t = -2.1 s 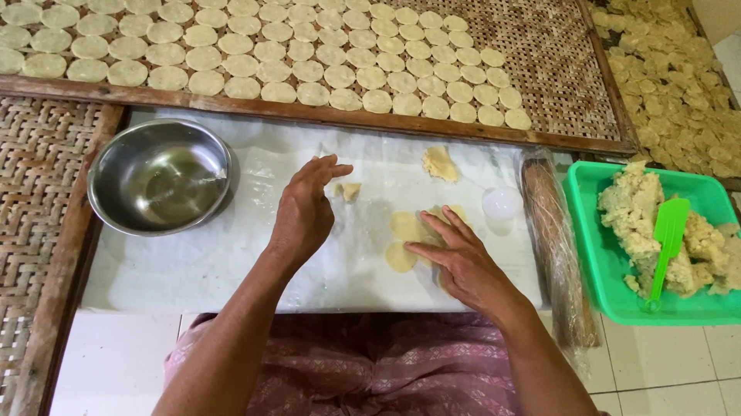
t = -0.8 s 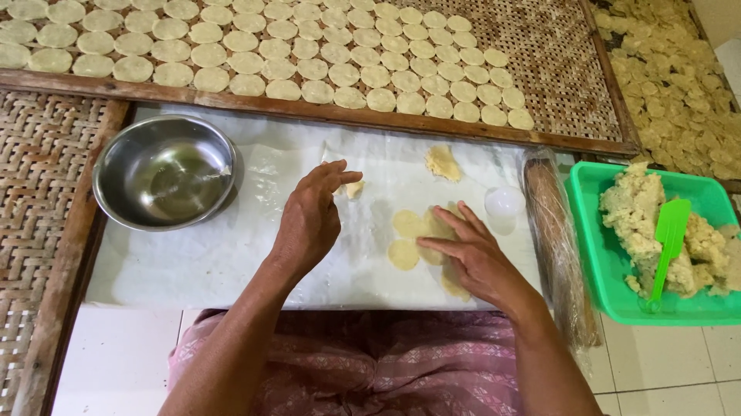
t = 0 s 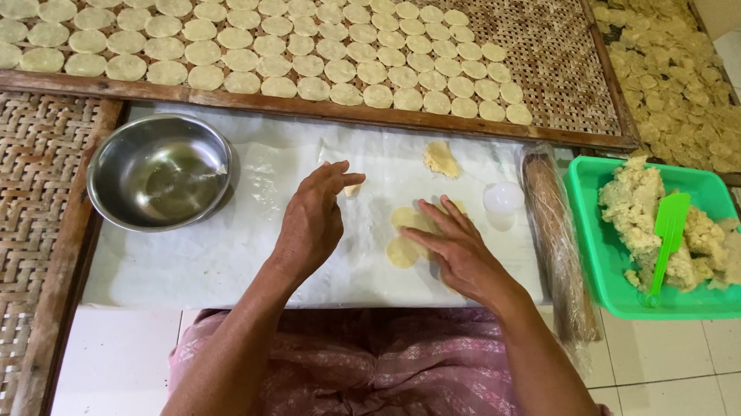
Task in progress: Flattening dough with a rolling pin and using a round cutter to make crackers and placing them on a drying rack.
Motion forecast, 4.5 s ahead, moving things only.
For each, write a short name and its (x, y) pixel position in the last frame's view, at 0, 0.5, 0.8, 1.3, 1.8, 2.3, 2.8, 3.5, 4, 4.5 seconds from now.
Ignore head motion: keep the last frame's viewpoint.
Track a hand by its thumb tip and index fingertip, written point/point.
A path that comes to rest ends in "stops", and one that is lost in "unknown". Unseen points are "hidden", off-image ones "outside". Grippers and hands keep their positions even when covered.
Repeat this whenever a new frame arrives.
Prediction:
left hand: (323, 204)/(357, 178) (323, 207)/(357, 182) (327, 206)/(359, 183) (327, 211)/(360, 186) (331, 209)/(361, 186) (328, 208)/(356, 185) (328, 208)/(358, 183) (329, 215)/(360, 187) stops
right hand: (437, 253)/(400, 231) (448, 255)/(417, 238) (447, 260)/(409, 241) (442, 246)/(425, 216) (428, 228)/(430, 221) (462, 171)/(453, 168) (454, 168)/(446, 167) (486, 227)/(452, 196) (475, 220)/(465, 193) (476, 254)/(474, 226)

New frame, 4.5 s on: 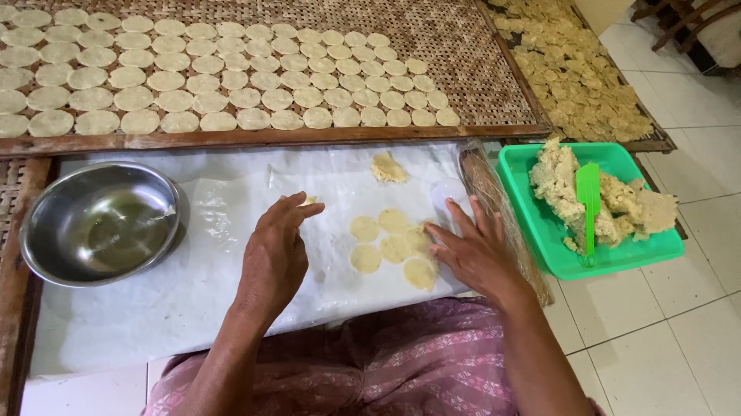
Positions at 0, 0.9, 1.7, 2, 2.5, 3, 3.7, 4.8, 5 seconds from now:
right hand: (433, 253)/(427, 227) (432, 203)/(434, 192) (414, 271)/(402, 234) (405, 269)/(393, 232) (420, 246)/(405, 224) (413, 220)/(413, 219) (432, 184)/(404, 165) (415, 287)/(411, 248) (424, 289)/(419, 253)

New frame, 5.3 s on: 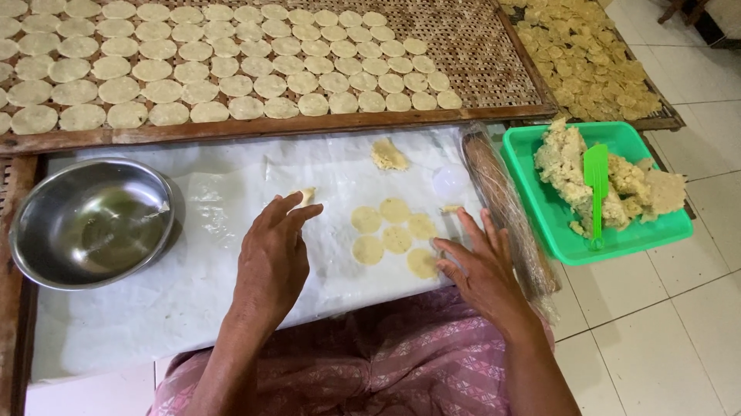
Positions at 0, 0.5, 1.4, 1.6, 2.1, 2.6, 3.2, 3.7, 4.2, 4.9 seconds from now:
small dough scrap: (452, 209) (452, 209) (452, 209) (450, 213) (443, 217) (390, 148) hidden hidden hidden hidden
left hand: (293, 235)/(315, 209) (295, 234)/(315, 210) (293, 234)/(313, 209) (287, 241)/(309, 210) (250, 233)/(274, 203) (256, 233)/(276, 205) (265, 230)/(277, 213) (285, 232)/(274, 234) stops
right hand: (439, 267)/(435, 245) (452, 257)/(443, 240) (472, 242)/(477, 231) (465, 219)/(460, 210) (445, 219)/(450, 210) (401, 148)/(397, 147) (435, 197)/(441, 193) (438, 207)/(422, 203) (433, 220)/(412, 209) (432, 216)/(418, 210)

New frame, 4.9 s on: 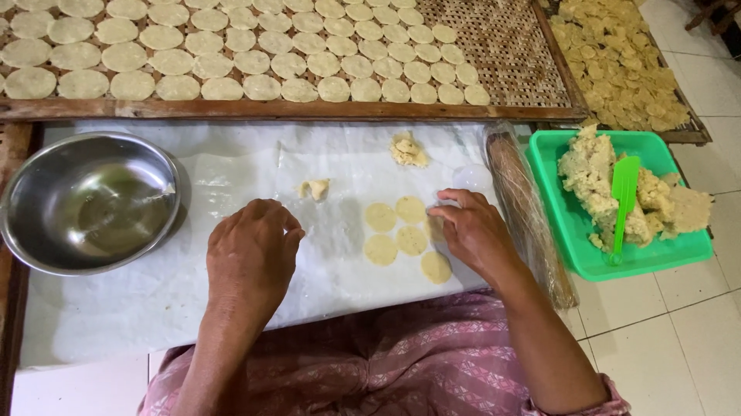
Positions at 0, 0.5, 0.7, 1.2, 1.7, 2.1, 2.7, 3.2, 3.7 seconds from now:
round dough cracker: (435, 267) (435, 267) (435, 267) (435, 267) (435, 267) (425, 265) (444, 262) (418, 263) (406, 250)
left hand: (294, 232)/(290, 237) (295, 233)/(290, 237) (295, 234)/(288, 237) (290, 233)/(285, 238) (296, 233)/(288, 238) (297, 234)/(291, 239) (306, 241)/(301, 241) (389, 245)/(391, 229) (393, 255)/(397, 229)
right hand: (447, 221)/(433, 215) (444, 217)/(444, 206) (443, 219)/(453, 212) (433, 220)/(433, 215) (434, 262)/(439, 258) (423, 277)/(430, 264) (453, 260)/(449, 246) (439, 259)/(430, 250) (430, 238)/(419, 236)

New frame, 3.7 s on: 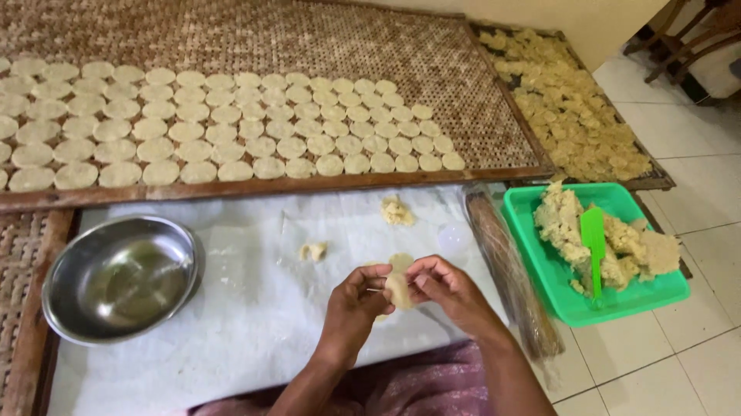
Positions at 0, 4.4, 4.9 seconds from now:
round dough cracker: (398, 289) (423, 100) (422, 101)
right hand: (420, 277)/(410, 275) (432, 104)/(431, 98) (430, 107)/(431, 100)

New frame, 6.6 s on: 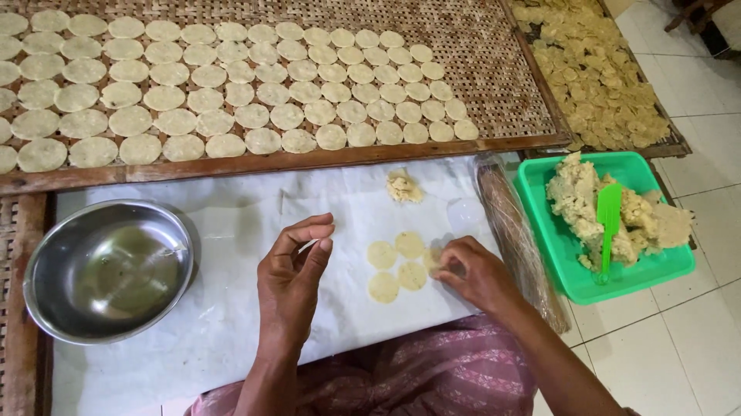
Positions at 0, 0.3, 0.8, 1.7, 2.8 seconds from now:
round dough cracker: (435, 261) (431, 255) (444, 253) (365, 265) (391, 270)
left hand: (327, 243)/(330, 233) (330, 245)/(334, 231) (363, 252)/(362, 233) (339, 252)/(386, 237) (380, 269)/(380, 249)
right hand: (438, 277)/(447, 266) (433, 270)/(429, 252) (457, 253)/(449, 232) (426, 261)/(415, 243) (402, 264)/(396, 250)

